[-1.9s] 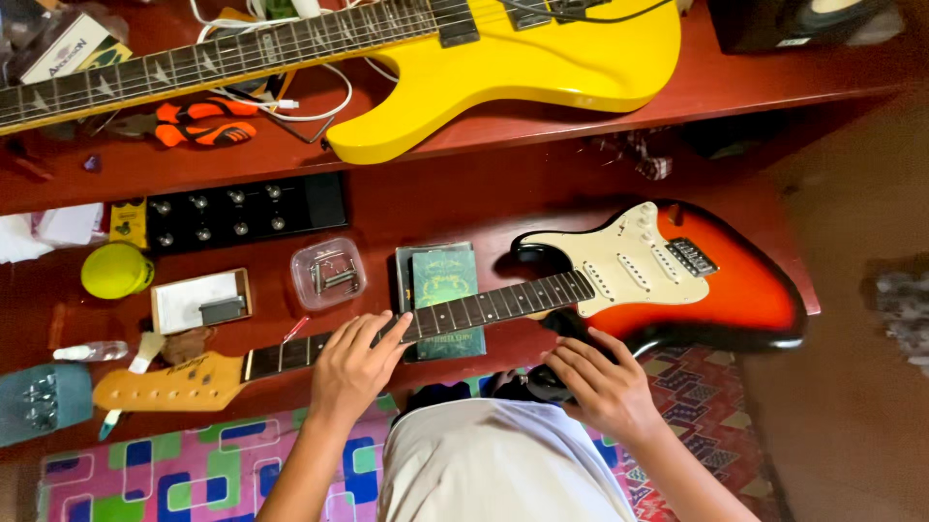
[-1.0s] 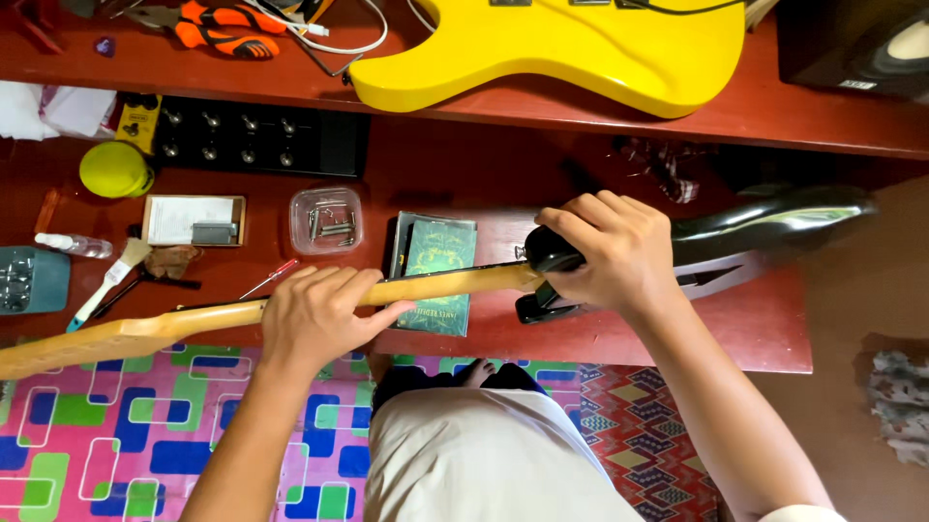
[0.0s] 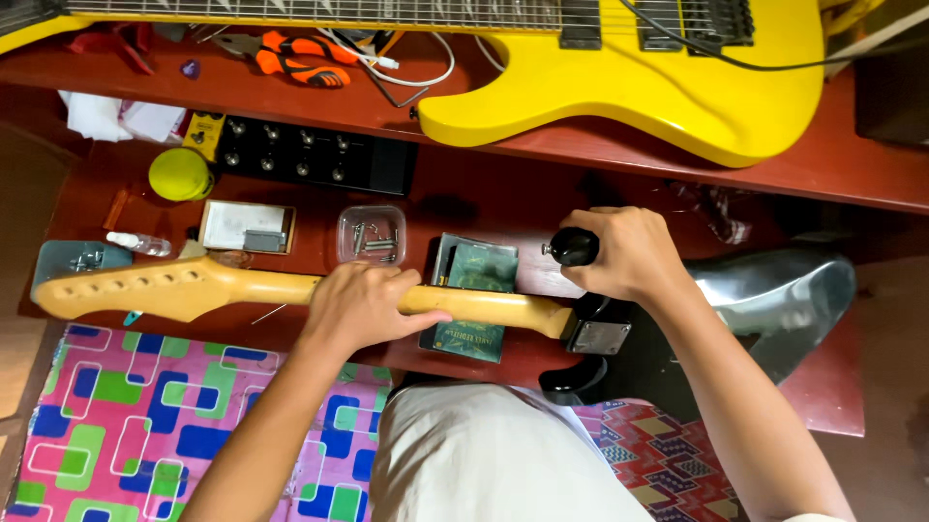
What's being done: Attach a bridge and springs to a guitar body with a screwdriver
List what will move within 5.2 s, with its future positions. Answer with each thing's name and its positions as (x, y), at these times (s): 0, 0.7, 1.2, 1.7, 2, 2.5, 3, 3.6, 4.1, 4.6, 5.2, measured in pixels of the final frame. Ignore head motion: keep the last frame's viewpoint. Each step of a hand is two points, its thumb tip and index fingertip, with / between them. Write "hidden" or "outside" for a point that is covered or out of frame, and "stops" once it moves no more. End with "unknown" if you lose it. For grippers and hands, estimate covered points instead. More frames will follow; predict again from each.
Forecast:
black and sunburst electric guitar: (598, 328) (580, 322) (573, 321) (581, 325) (574, 316) stops
grey metal bridge block: (263, 241) (263, 241) (263, 241) (263, 241) (263, 241) (263, 241) (263, 241) (258, 236) (271, 289) (286, 345) (417, 243)
left hand: (442, 321)/(404, 295) (442, 315)/(410, 287) (443, 312)/(413, 288) (442, 313)/(414, 265) (390, 315)/(382, 269) (194, 345)/(200, 320) (164, 293)/(160, 270) (160, 286)/(161, 269) (163, 281)/(163, 268) (160, 301)/(158, 281) (186, 300)/(168, 272)
right hand: (572, 266)/(566, 236) (541, 255)/(537, 232) (534, 256)/(532, 234) (527, 257)/(540, 221) (483, 310)/(496, 280) (259, 363)/(263, 334) (208, 266)/(200, 243) (246, 238)/(256, 234) (214, 266)/(216, 269) (270, 350)/(271, 333) (399, 252)/(414, 252)

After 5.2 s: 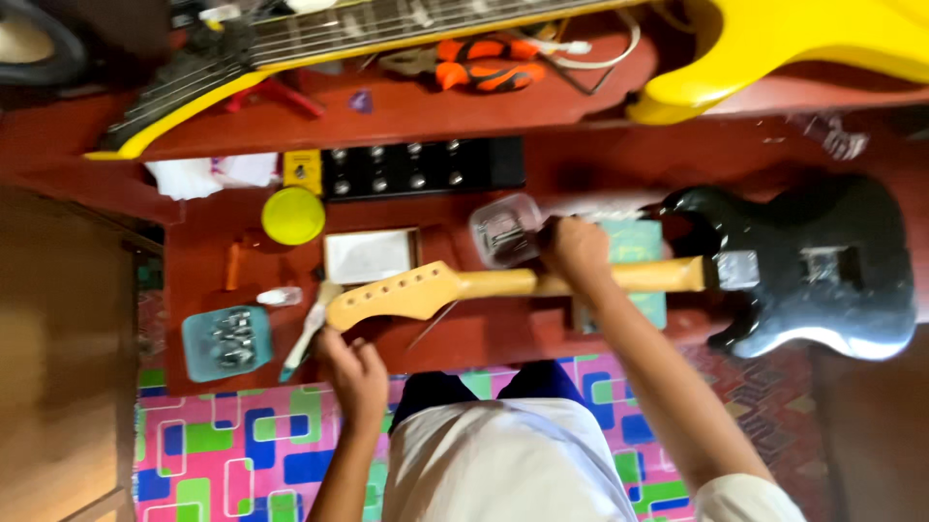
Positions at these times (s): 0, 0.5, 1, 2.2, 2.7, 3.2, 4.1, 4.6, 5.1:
clear plastic parts container: (507, 231) (558, 211) (880, 288) outside stops
grey metal bridge block: (547, 232) (598, 215) outside outside outside outside outside outside outside
left hand: (356, 345)/(334, 322) (458, 360)/(412, 333) (713, 329)/(731, 307) outside outside outside outside outside outside
right hand: (543, 246)/(552, 242) (610, 225)/(603, 222) outside/(914, 307) outside outside outside outside outside outside

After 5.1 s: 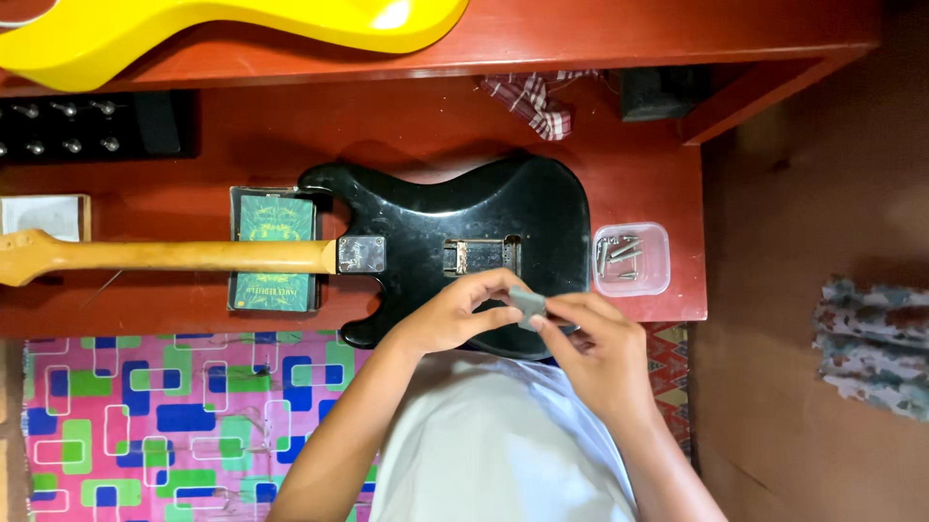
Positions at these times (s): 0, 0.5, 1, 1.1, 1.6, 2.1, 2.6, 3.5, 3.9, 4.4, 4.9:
grey metal bridge block: (528, 306) (516, 254) (513, 251) (513, 251) (514, 251) (512, 254) (514, 256) (510, 262) stops
small metal spring: hidden hidden hidden hidden hidden hidden hidden hidden hidden (535, 270) (438, 283)
left hand: (523, 314)/(532, 307) (426, 270)/(433, 262) (416, 260)/(421, 252) (418, 260)/(423, 252) (423, 260)/(426, 254) (421, 259)/(429, 257) (418, 266)/(430, 265) (468, 276)/(475, 274) (471, 268)/(480, 263) (445, 280)/(454, 271) (404, 295)/(412, 272)
right hand: (539, 324)/(538, 306) (520, 265)/(524, 258) (506, 266)/(514, 261) (508, 265)/(516, 256) (509, 268)/(512, 259) (507, 274)/(517, 272) (512, 274)/(523, 281) (628, 278)/(624, 265) (624, 266)/(637, 267) (537, 274)/(539, 264) (437, 283)/(441, 259)

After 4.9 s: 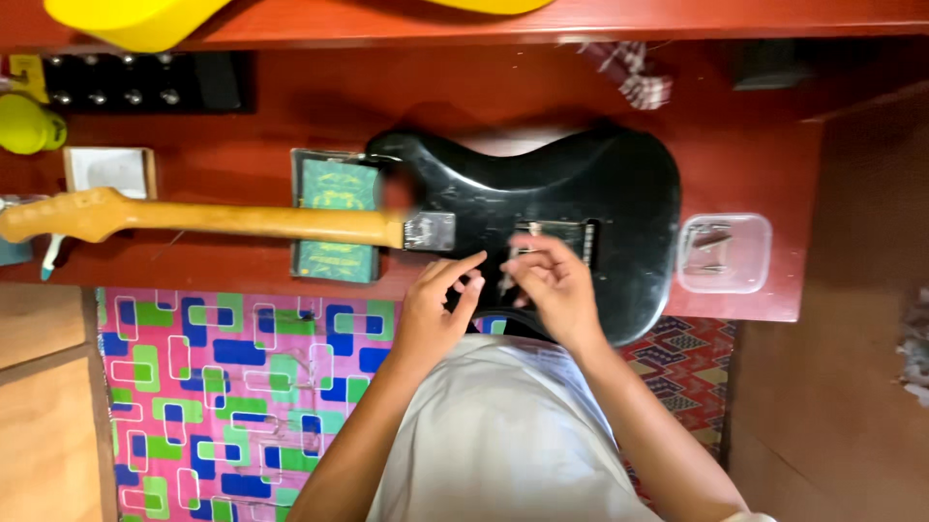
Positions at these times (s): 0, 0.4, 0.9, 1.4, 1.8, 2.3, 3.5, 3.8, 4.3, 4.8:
red-handled screwdriver: (177, 238) (177, 238) (177, 238) (184, 269) (268, 302) (545, 329) (594, 272) (577, 270) stops
small metal spring: (511, 267) (277, 277) hidden hidden hidden hidden hidden hidden hidden hidden
left hand: (479, 281)/(489, 257) (255, 284)/(260, 272) (154, 245)/(143, 234) (136, 280)/(148, 278) (220, 303)/(230, 295) (516, 313)/(517, 300) (440, 270)/(446, 266) (495, 261)/(498, 245) (520, 252)/(521, 233) (521, 255)/(521, 236)
right hand: (511, 267)/(516, 241) (290, 279)/(304, 266) (231, 234)/(244, 228) (198, 294)/(215, 250) (271, 308)/(300, 260) (575, 350)/(565, 356) (613, 313)/(594, 298) (611, 297)/(589, 272) (602, 283)/(591, 271) (603, 281)/(591, 269)

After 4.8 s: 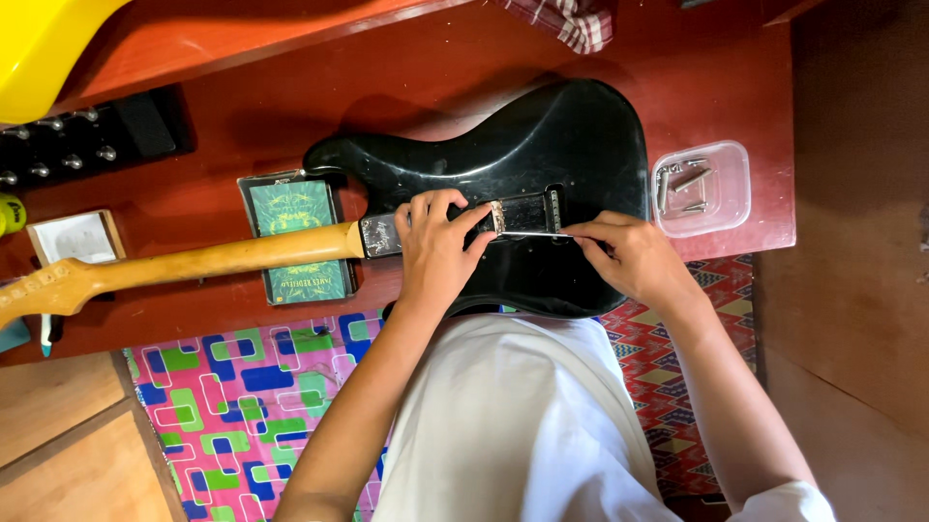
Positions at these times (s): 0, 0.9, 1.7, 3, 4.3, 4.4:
red-handled screwdriver: (552, 233) (568, 232) (566, 226) (566, 198) stops
right hand: (581, 244)/(566, 234) (592, 243)/(581, 221) (598, 218)/(590, 218) (606, 202)/(595, 183) (607, 203)/(596, 190) (608, 206)/(596, 191)

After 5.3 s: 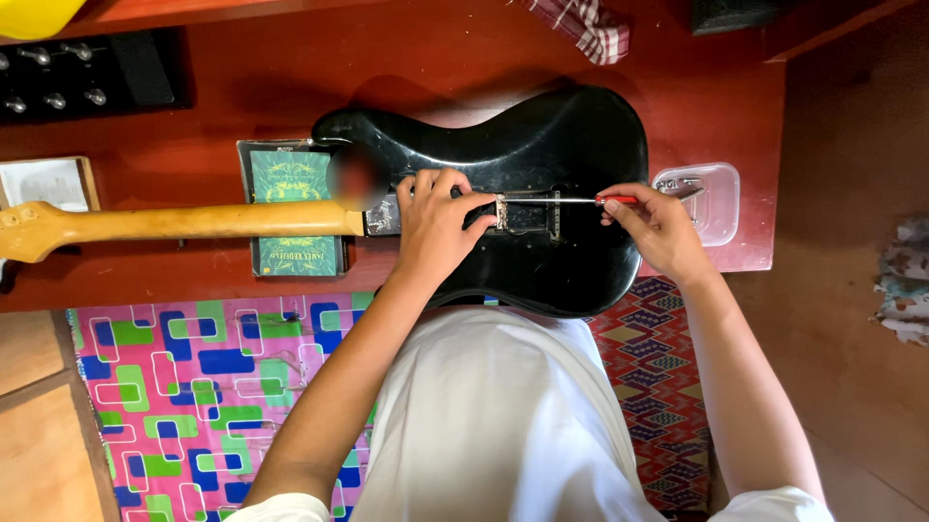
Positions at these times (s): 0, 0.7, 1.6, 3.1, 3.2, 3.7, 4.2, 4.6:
right hand: (611, 205)/(600, 193) (611, 203)/(600, 191) (610, 191)/(604, 210) (609, 191)/(607, 220) stops

